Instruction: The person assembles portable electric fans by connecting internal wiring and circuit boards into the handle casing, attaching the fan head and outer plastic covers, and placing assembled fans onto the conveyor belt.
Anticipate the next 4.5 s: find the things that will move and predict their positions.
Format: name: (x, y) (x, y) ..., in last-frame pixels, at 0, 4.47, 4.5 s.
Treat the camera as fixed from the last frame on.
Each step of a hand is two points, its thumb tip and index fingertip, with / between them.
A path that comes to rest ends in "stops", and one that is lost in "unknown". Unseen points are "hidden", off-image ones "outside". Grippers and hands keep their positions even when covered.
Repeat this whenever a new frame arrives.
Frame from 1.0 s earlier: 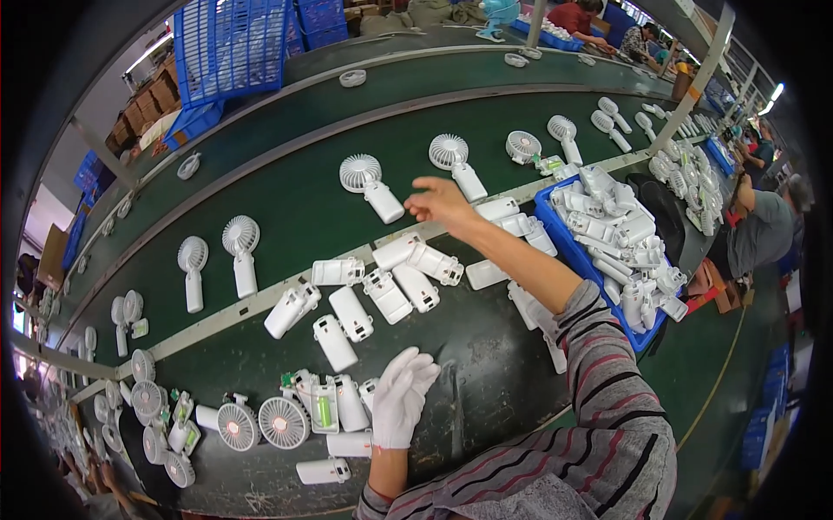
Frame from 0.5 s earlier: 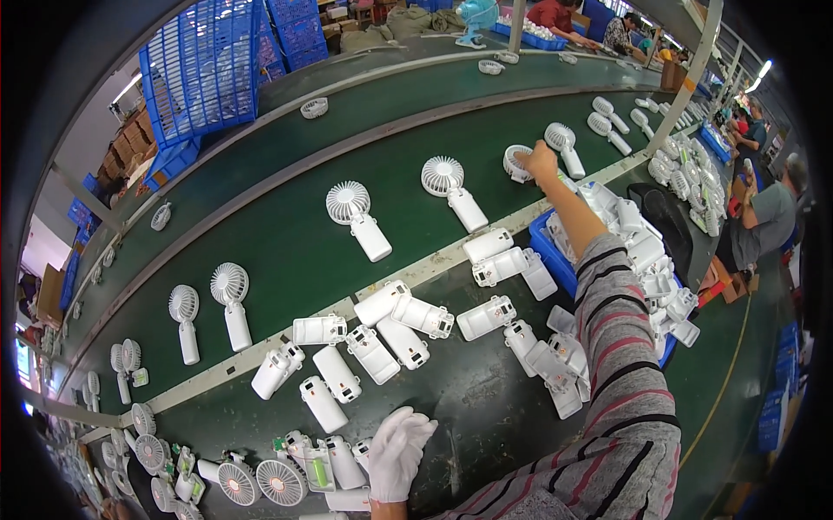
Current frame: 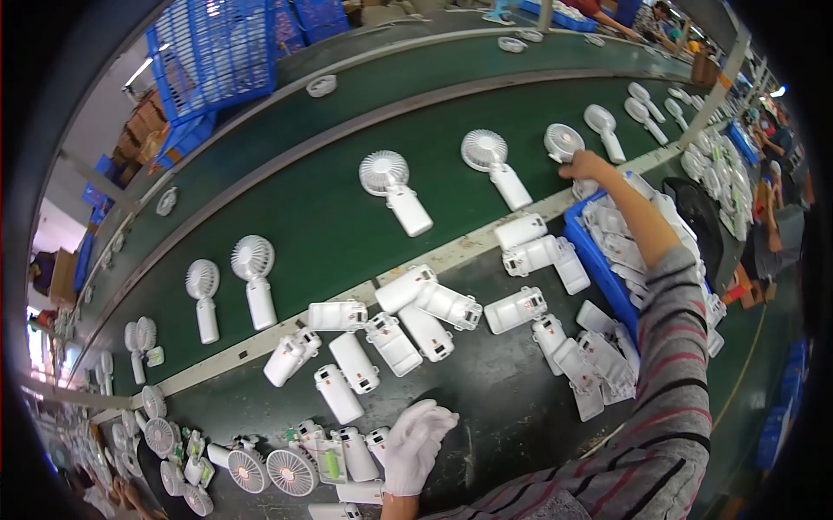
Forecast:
white handheld fan with open handle and green battery: (568, 151) (622, 288) (611, 302)
left hand: (422, 427)/(432, 402) (532, 379)/(525, 332) (524, 377)/(515, 333)
right hand: (560, 174)/(576, 171) (635, 266)/(613, 202) (624, 289)/(608, 223)

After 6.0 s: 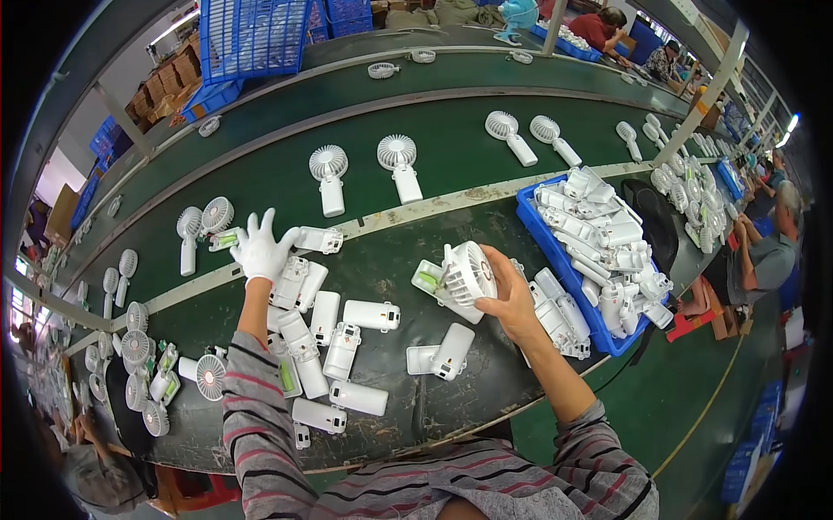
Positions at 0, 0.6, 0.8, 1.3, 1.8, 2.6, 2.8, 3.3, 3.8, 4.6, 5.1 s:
white handheld fan with open handle and green battery: (463, 277) (435, 350) (433, 359) (417, 394) (410, 385) (416, 373) (430, 351) (465, 329) (385, 418) (450, 325) (468, 341)
white plastic handle cover: (319, 239) (319, 239) (319, 239) (319, 239) (342, 253) (410, 262) (440, 264) (480, 254) (480, 254) hidden hidden
white plastic handle cover: (267, 269) (258, 260) (252, 259) (256, 260) (256, 260) hidden hidden hidden hidden hidden hidden
white plastic handle cover: (423, 360) (423, 360) (423, 360) (423, 360) (423, 360) (423, 360) (482, 256) (513, 234) (513, 234) hidden hidden
left hand: (300, 235)/(276, 212) (316, 257)/(308, 247) (304, 261)/(306, 251) (311, 245)/(300, 230) (329, 248)/(314, 236) (379, 255)/(366, 229) (428, 266)/(423, 241) (443, 259)/(437, 229) (329, 282)/(315, 264) (468, 244)/(480, 245) (420, 360)/(411, 312)
right hand: (476, 305)/(482, 249) (462, 372)/(448, 319) (457, 383)/(442, 328) (439, 424)/(419, 356) (427, 411)/(415, 347) (431, 400)/(424, 335) (444, 376)/(442, 312) (487, 349)/(471, 295) (418, 414)/(375, 386) (482, 331)/(454, 293) (509, 340)/(464, 305)

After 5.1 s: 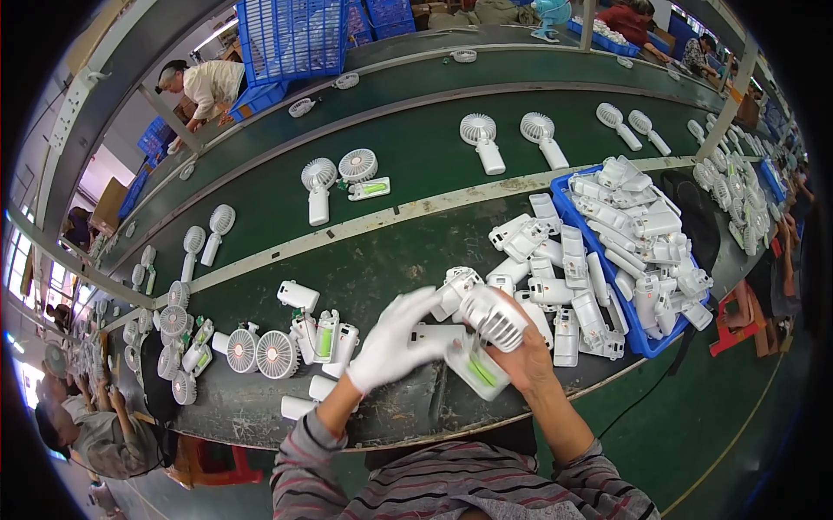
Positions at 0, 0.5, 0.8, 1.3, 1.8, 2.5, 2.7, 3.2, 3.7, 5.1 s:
white handheld fan with open handle and green battery: (489, 326) (436, 341) (411, 339) (347, 358) (315, 370) (328, 369) (328, 369) (320, 370) (375, 345) (441, 352)
white plastic handle cover: hidden hidden (366, 319) (368, 325) (368, 325) (368, 325) (368, 325) (372, 339) hidden hidden
white plastic handle cover: hidden hidden hidden (424, 340) (459, 301) (430, 318) (430, 318) (430, 318) hidden hidden
left hand: (440, 344)/(435, 294) (393, 358)/(382, 327) (362, 340)/(352, 313) (302, 363)/(341, 336) (280, 381)/(312, 345) (286, 383)/(322, 349) (289, 381)/(325, 349) (283, 385)/(318, 351) (340, 366)/(356, 325) (408, 365)/(404, 344)
right hand: (529, 326)/(490, 291) (465, 338)/(443, 311) (421, 350)/(418, 311) (406, 361)/(398, 321) (475, 308)/(466, 289) (309, 501)/(253, 493) (391, 508)/(350, 510) (393, 331)/(373, 322) (432, 333)/(427, 299) (445, 356)/(437, 316)

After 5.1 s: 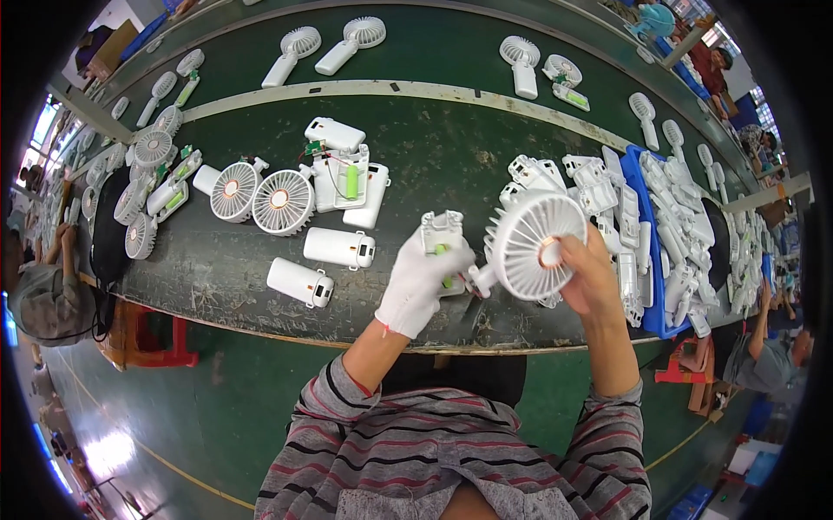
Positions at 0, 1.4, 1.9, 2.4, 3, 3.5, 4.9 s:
white handheld fan with open handle and green battery: (523, 247) (467, 240) (473, 245) stops
left hand: (465, 253)/(461, 229) (464, 253)/(482, 265) (473, 259)/(494, 266) (473, 263)/(489, 268) (469, 263)/(488, 269) (470, 264)/(483, 269) (484, 268)/(497, 272)
right hand: (557, 247)/(538, 205) (495, 281)/(488, 265) (498, 274)/(496, 245) (496, 286)/(500, 281) (504, 280)/(504, 273) (507, 284)/(501, 277) (490, 288)/(501, 287)

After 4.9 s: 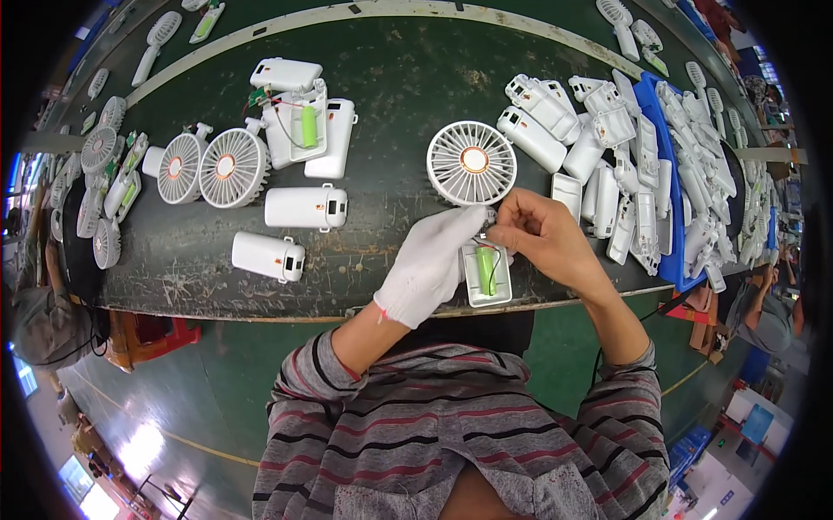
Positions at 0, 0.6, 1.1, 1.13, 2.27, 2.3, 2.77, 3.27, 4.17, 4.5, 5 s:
white handheld fan with open handle and green battery: (475, 190) (461, 187) (443, 179) (441, 178) (446, 156) (449, 154) (455, 148) (461, 153) (426, 153) (403, 150) (410, 151)
white handle cover with display window: hidden hidden hidden hidden (547, 199) (544, 197) (509, 197) (510, 201) (487, 204) (462, 199) (441, 210)
left hand: (482, 216)/(498, 219) (470, 213)/(485, 208) (454, 199)/(476, 198) (452, 196)/(475, 195) (457, 172)/(482, 169) (456, 170)/(481, 166) (464, 167)/(495, 163) (502, 188)/(502, 169) (469, 202)/(469, 168) (443, 194)/(440, 167) (459, 205)/(423, 163)
right hand: (491, 238)/(504, 236) (497, 238)/(512, 239) (548, 220)/(531, 203) (566, 219)/(542, 199) (540, 225)/(555, 172) (538, 223)/(553, 170) (499, 218)/(509, 169) (503, 228)/(517, 178) (471, 249)/(479, 239) (442, 238)/(450, 230) (450, 261)/(439, 208)

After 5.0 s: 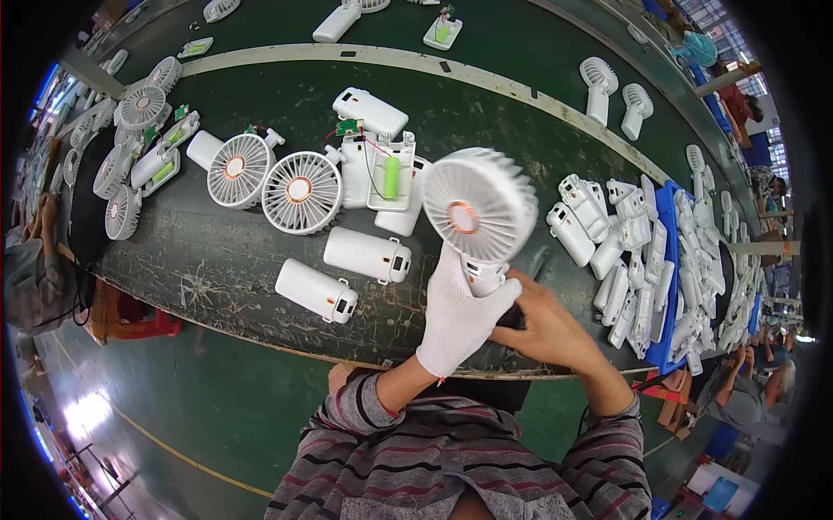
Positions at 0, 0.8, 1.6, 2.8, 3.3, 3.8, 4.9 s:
white handheld fan with open handle and green battery: (479, 225) (558, 302) (588, 288) (524, 276) (520, 275) (506, 287) (503, 283)
white handle cover with display window: (487, 281) (502, 294) (464, 239) (454, 229) stops
left hand: (514, 284)/(490, 239) (519, 287)/(523, 270) (500, 270)/(491, 196) (523, 296)/(535, 297) (522, 296)/(531, 297) (510, 307)/(527, 306) (507, 307)/(520, 302)
right hand: (490, 329)/(489, 280) (547, 332)/(572, 286) (587, 309)/(603, 268) (540, 317)/(545, 307) (528, 309)/(538, 304) (534, 292)/(540, 281) (545, 276)/(551, 270)

